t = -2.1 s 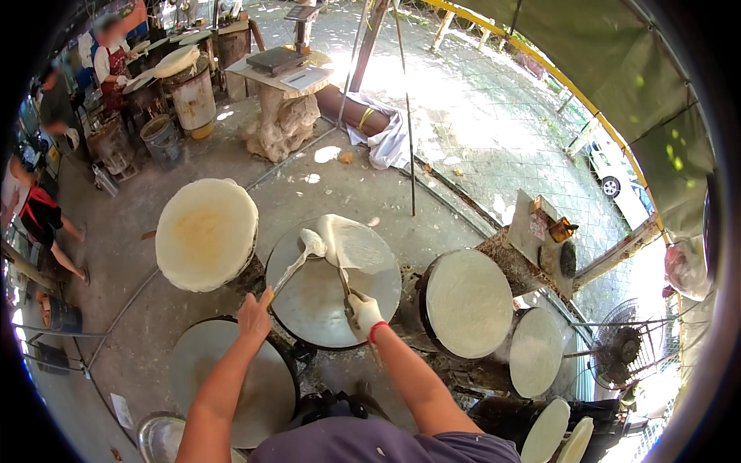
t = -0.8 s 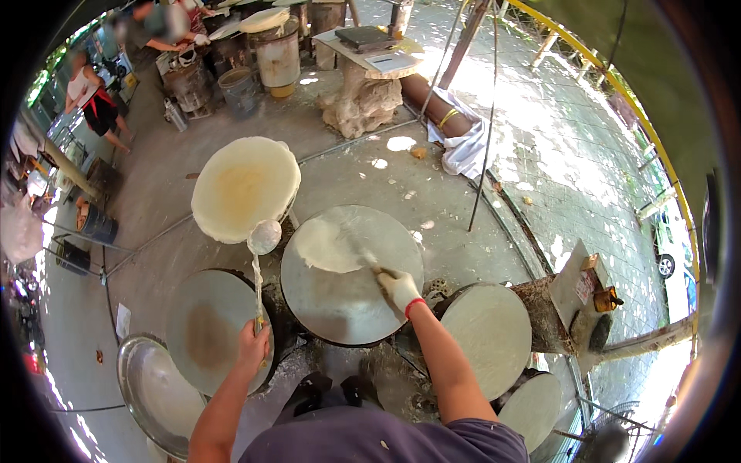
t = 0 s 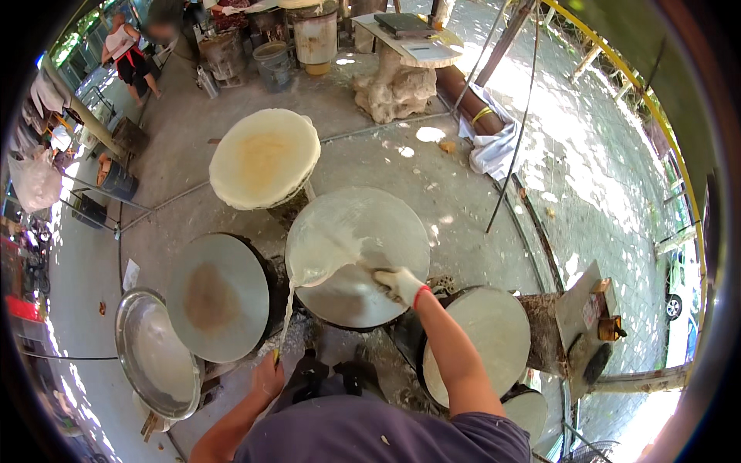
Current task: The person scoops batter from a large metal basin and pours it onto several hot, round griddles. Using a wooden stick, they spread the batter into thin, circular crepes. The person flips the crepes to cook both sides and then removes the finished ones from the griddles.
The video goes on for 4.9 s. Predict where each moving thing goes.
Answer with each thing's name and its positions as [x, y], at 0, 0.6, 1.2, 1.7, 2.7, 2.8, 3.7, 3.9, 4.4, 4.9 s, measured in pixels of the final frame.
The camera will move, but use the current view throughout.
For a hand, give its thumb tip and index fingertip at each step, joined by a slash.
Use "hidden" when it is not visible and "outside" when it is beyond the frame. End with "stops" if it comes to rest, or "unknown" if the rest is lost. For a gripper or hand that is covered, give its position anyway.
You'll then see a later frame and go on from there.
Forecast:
long-handled metal ladle: [289, 301] [291, 320] [200, 273] [161, 310] [256, 345] [261, 346] [255, 326] [263, 326] [285, 340] [309, 300]
flat wooden spreading stick: [373, 273] [391, 279] [299, 314] [326, 311] [388, 312] [360, 330] [399, 318] [393, 295] [393, 293] [404, 332]
left hand: [281, 362]/[274, 354] [280, 379]/[273, 365] [208, 350]/[210, 341] [169, 363]/[173, 354] [260, 409]/[263, 394] [266, 410]/[268, 396] [246, 374]/[250, 367] [252, 373]/[257, 366] [278, 381]/[281, 377] [312, 342]/[306, 342]
right hand: [385, 273]/[385, 281] [395, 292]/[392, 298] [298, 319]/[297, 315] [311, 318]/[309, 314] [380, 327]/[382, 326] [367, 347]/[369, 343] [389, 318]/[394, 309] [393, 305]/[394, 296] [398, 299]/[397, 292] [395, 341]/[390, 337]

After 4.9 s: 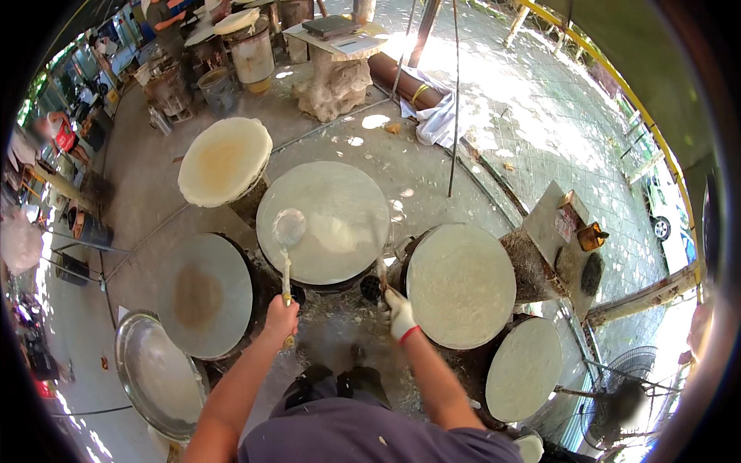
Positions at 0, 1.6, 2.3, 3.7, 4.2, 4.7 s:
long-handled metal ladle: [286, 264] [190, 272] [162, 289] [167, 340] [199, 378] [200, 383]
flat wooden spreading stick: [384, 284] [241, 294] [234, 295] [228, 299] [228, 290] [228, 322]
left hand: [297, 304]/[292, 307] [192, 313]/[189, 305] [158, 331]/[157, 313] [186, 381]/[181, 376] [222, 425]/[216, 417] [220, 426]/[212, 419]
right hand: [378, 293]/[373, 293] [244, 307]/[248, 298] [228, 302]/[232, 295] [228, 292]/[234, 298] [221, 291]/[226, 296] [232, 318]/[238, 322]

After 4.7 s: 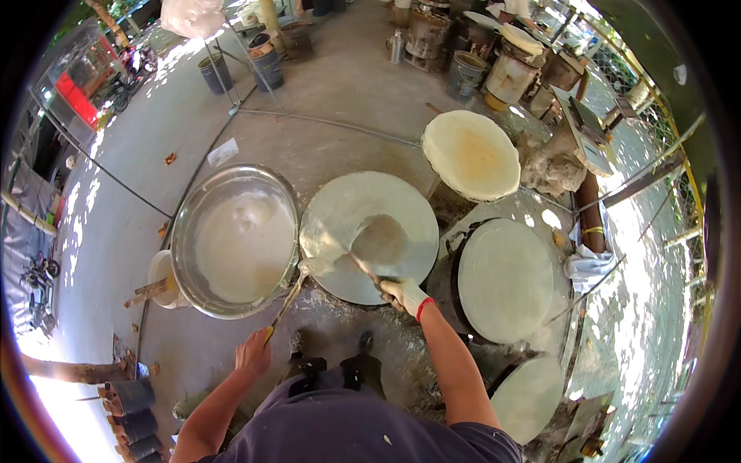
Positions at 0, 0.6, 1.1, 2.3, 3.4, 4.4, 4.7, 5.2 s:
long-handled metal ladle: [289, 297] [217, 242] [177, 266] [287, 312] [280, 289] [313, 276] [326, 284] [306, 295]
flat wooden spreading stick: [376, 281] [316, 290] [336, 303] [365, 335] [400, 283] [397, 312] [352, 305] [412, 314]
left hand: [266, 345]/[266, 333] [205, 317]/[208, 306] [175, 321]/[179, 313] [272, 370]/[277, 363] [265, 334]/[270, 329] [313, 319]/[308, 322] [329, 320]/[325, 323] [302, 330]/[297, 339]
right hand: [385, 283]/[384, 288] [303, 296]/[303, 295] [321, 305]/[322, 302] [372, 345]/[375, 346] [398, 287]/[400, 279] [399, 320]/[392, 323] [355, 322]/[350, 317] [400, 321]/[400, 314]

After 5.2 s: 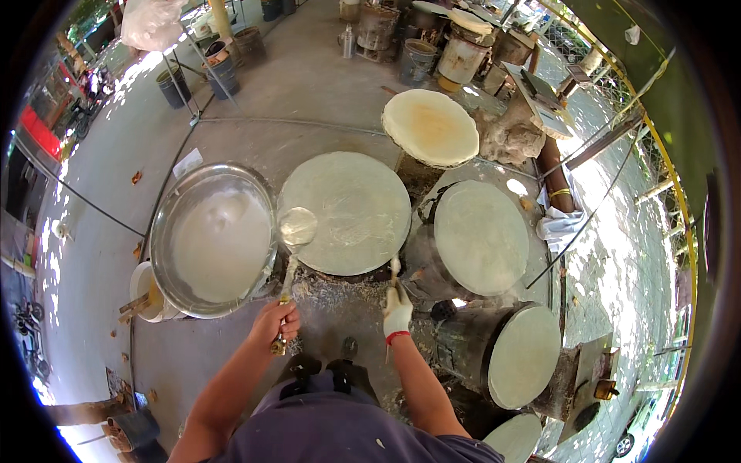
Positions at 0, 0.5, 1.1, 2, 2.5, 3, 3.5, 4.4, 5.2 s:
long-handled metal ladle: [291, 266] [233, 278] [200, 234] [210, 232] [239, 230] [248, 231] [251, 226] [247, 227] [245, 224]
flat wooden spreading stick: [395, 281] [283, 256] [205, 209] [217, 204] [251, 200] [266, 212] [271, 209] [270, 203] [266, 195]
yellow plastic scraper: [154, 297] [154, 297] [154, 297] [156, 292] [159, 273] [230, 190] [251, 277] [263, 310] [199, 218]
left hand: [291, 302]/[288, 312] [249, 314]/[244, 322] [167, 288]/[158, 282] [162, 304]/[161, 303] [165, 286]/[163, 286] [223, 207]/[226, 200] [253, 284]/[253, 283] [262, 308]/[263, 308] [198, 229]/[202, 229]
right hand: [385, 289]/[383, 284] [277, 282]/[277, 281] [201, 242]/[199, 236] [211, 242]/[209, 235] [247, 222]/[238, 232] [244, 244]/[245, 237] [246, 239]/[245, 232] stops

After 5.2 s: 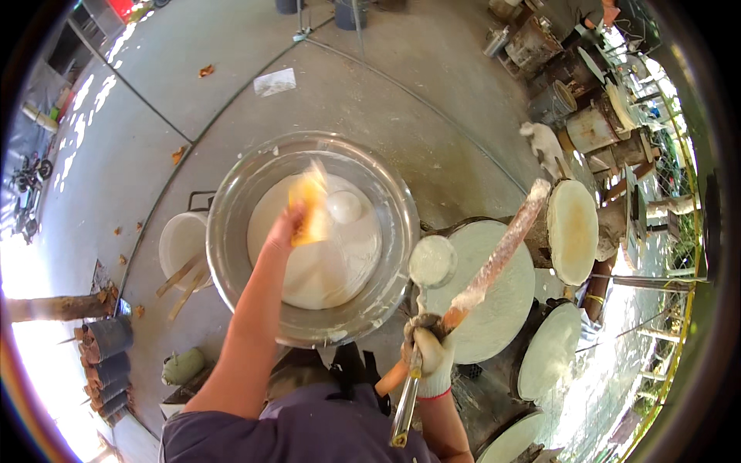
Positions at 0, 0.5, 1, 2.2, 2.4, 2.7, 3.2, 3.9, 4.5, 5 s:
long-handled metal ladle: [420, 315] [393, 322] [333, 342] outside outside outside outside outside outside outside
flat wooden spreading stick: [468, 300] [431, 291] [376, 321] outside outside outside outside hidden outside outside
yellow plastic scraper: [308, 208] [179, 249] [192, 249] stops
left hand: [300, 221]/[303, 220] [171, 251]/[154, 248] [194, 272]/[196, 259] outside outside outside outside outside outside outside
right hand: [415, 332]/[417, 322] [387, 330]/[390, 321] [326, 345]/[331, 335] outside outside outside outside outside outside outside

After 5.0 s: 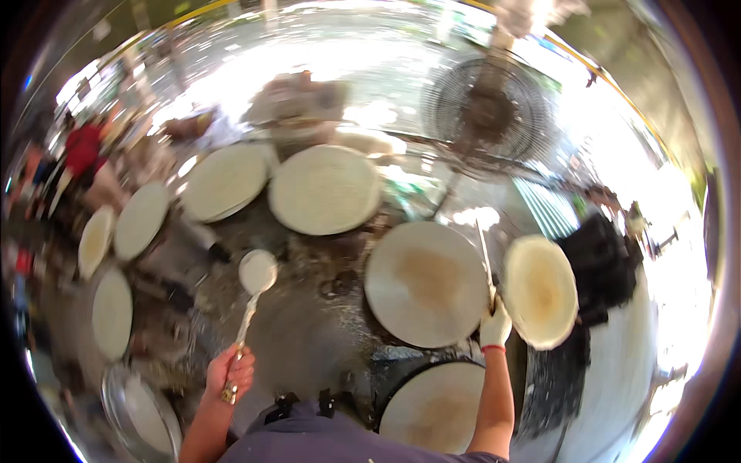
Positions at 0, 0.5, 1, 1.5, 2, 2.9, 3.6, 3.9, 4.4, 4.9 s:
long-handled metal ladle: [247, 315] [139, 410] [156, 434] [93, 416] hidden outside [463, 418] [470, 401] [462, 384] [437, 371]
flat wooden spreading stick: [490, 284] [176, 350] [145, 403] [106, 412] [70, 392] [352, 447] [425, 451] [432, 439] [432, 455] [436, 429]
left hand: [234, 344]/[241, 352] [155, 427]/[159, 428] [169, 444]/[173, 446] [105, 424]/[107, 427] [81, 426]/[83, 430] outside [427, 413]/[433, 409] [437, 393]/[441, 387] [421, 357]/[444, 364] [381, 363]/[400, 358]
right hand: [489, 309]/[497, 297] [189, 364]/[188, 360] [143, 398]/[148, 398] [104, 410]/[108, 414] [73, 394]/[75, 395] outside/[363, 461] [416, 453]/[421, 448] [420, 440]/[423, 436] [420, 454]/[426, 455] [427, 440]/[429, 432]

